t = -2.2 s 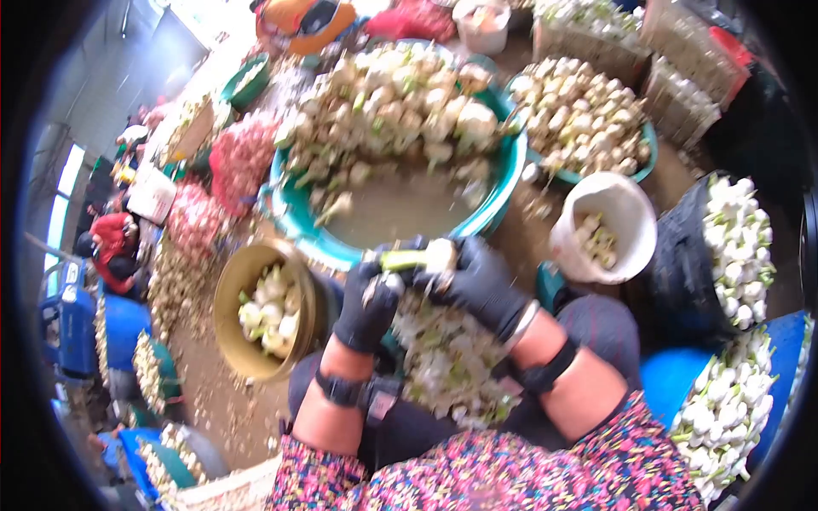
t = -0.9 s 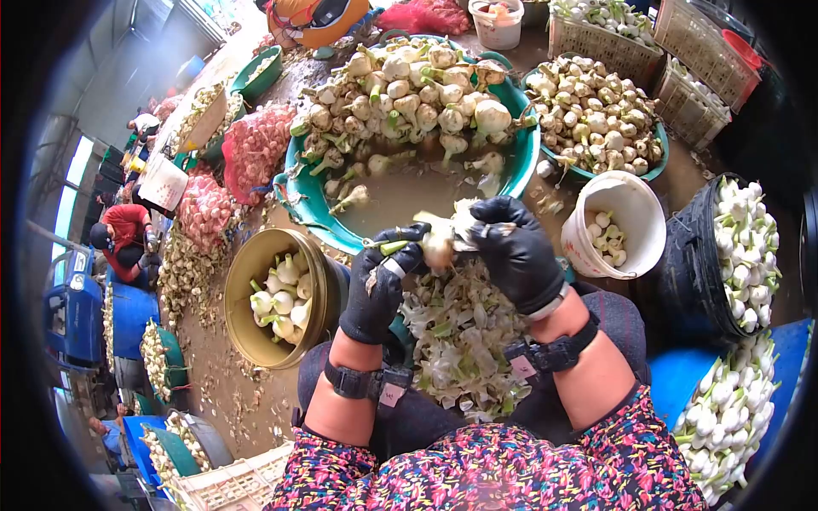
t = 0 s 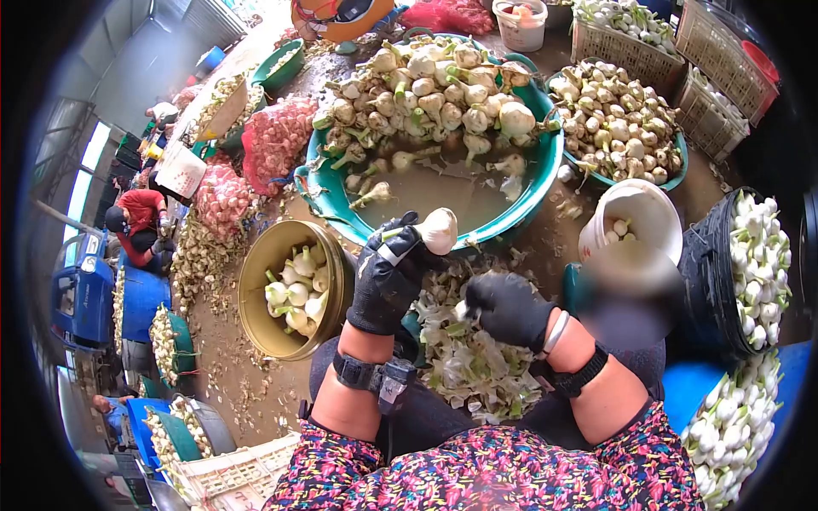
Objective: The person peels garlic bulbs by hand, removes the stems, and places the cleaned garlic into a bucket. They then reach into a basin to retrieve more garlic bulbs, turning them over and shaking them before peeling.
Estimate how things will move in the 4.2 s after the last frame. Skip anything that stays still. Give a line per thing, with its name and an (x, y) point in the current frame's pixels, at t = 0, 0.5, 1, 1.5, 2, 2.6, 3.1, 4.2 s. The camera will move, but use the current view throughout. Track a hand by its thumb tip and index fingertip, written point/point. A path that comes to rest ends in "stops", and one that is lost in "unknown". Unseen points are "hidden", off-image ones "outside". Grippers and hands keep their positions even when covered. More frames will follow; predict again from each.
garlic bulb with green stem: (438, 231) (312, 253) hidden hidden hidden hidden hidden hidden
garlic bulb with green stem: (380, 192) (380, 192) (421, 216) (467, 243) (433, 271) (416, 291) (438, 308) (390, 256)
left hand: (423, 247)/(419, 221) (295, 242)/(294, 235) (385, 214)/(384, 196) (432, 235)/(447, 229) (406, 273)/(416, 268) (388, 293)/(396, 282) (399, 300)/(399, 290) (366, 259)/(380, 247)
right hand: (475, 298)/(471, 295) (481, 299)/(473, 265) (476, 268)/(473, 243) (453, 268)/(463, 207) (432, 292)/(422, 256) (407, 314)/(396, 284) (436, 282)/(408, 297) (469, 331)/(463, 324)

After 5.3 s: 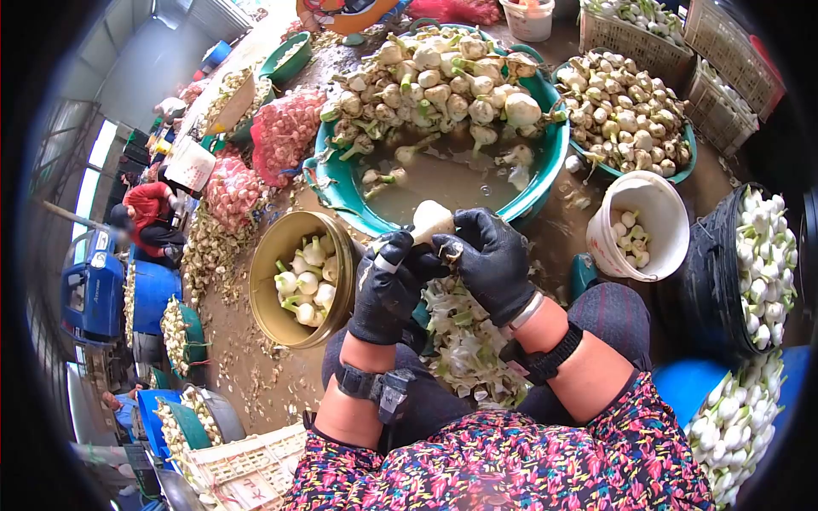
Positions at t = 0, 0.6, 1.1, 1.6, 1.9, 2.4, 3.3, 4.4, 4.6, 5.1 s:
garlic bulb with green stem: (432, 222) (396, 223) hidden hidden hidden hidden hidden hidden hidden hidden
heap of unpeeled garlic bulbs: (432, 89) (432, 89) (432, 89) (432, 89) (441, 98) (436, 109) (453, 120) (426, 118) (417, 115) (440, 134)
strip of tan garlic husk: hidden hidden hidden hidden hidden hidden hidden (433, 53) (434, 63) (457, 45)
left hand: (400, 240)/(418, 233) (375, 251)/(385, 242) (366, 124)/(370, 114) (376, 48)/(373, 50) (382, 36)/(379, 42) (399, 61)/(403, 61) (416, 42)/(413, 41) (376, 110)/(373, 114) (374, 100)/(375, 102) (430, 78)/(426, 63)
right hand: (441, 237)/(455, 224) (475, 228)/(481, 233) (496, 194)/(494, 189) (536, 76)/(535, 74) (479, 35)/(481, 35) (439, 72)/(455, 68) (468, 58)/(475, 43) (437, 67)/(442, 61) (437, 71)/(441, 71) (491, 28)/(482, 29)

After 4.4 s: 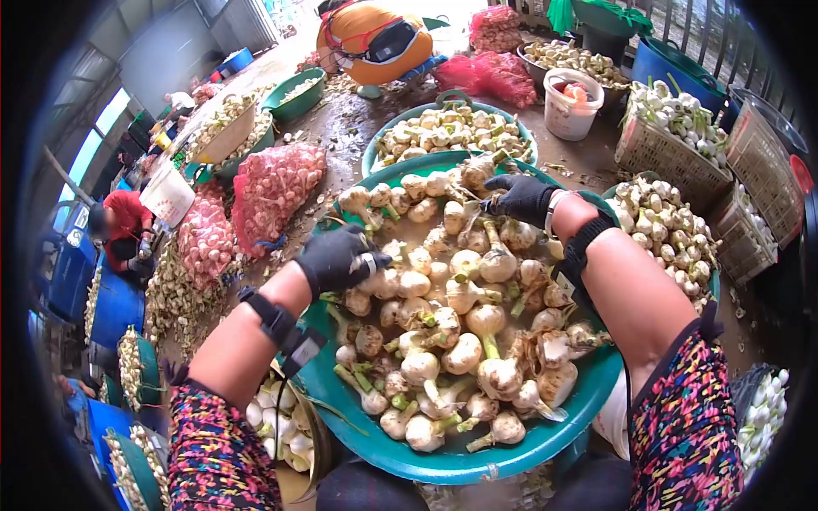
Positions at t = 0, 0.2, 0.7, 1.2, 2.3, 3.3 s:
heap of unpeeled garlic bulbs: (454, 307) (444, 312) (464, 314) (478, 316) (419, 330) (419, 330)
strip of tan garlic husk: (478, 179) (474, 190) (566, 280) (686, 311) hidden hidden
left hand: (382, 266)/(376, 261) (383, 273)/(383, 266) (469, 228)/(465, 196) (495, 203)/(486, 164) (465, 405)/(473, 382) (441, 495)/(455, 485)
right hand: (481, 208)/(486, 191) (477, 206)/(481, 203) (641, 284)/(613, 247) (778, 284)/(760, 231) outside outside/(460, 488)

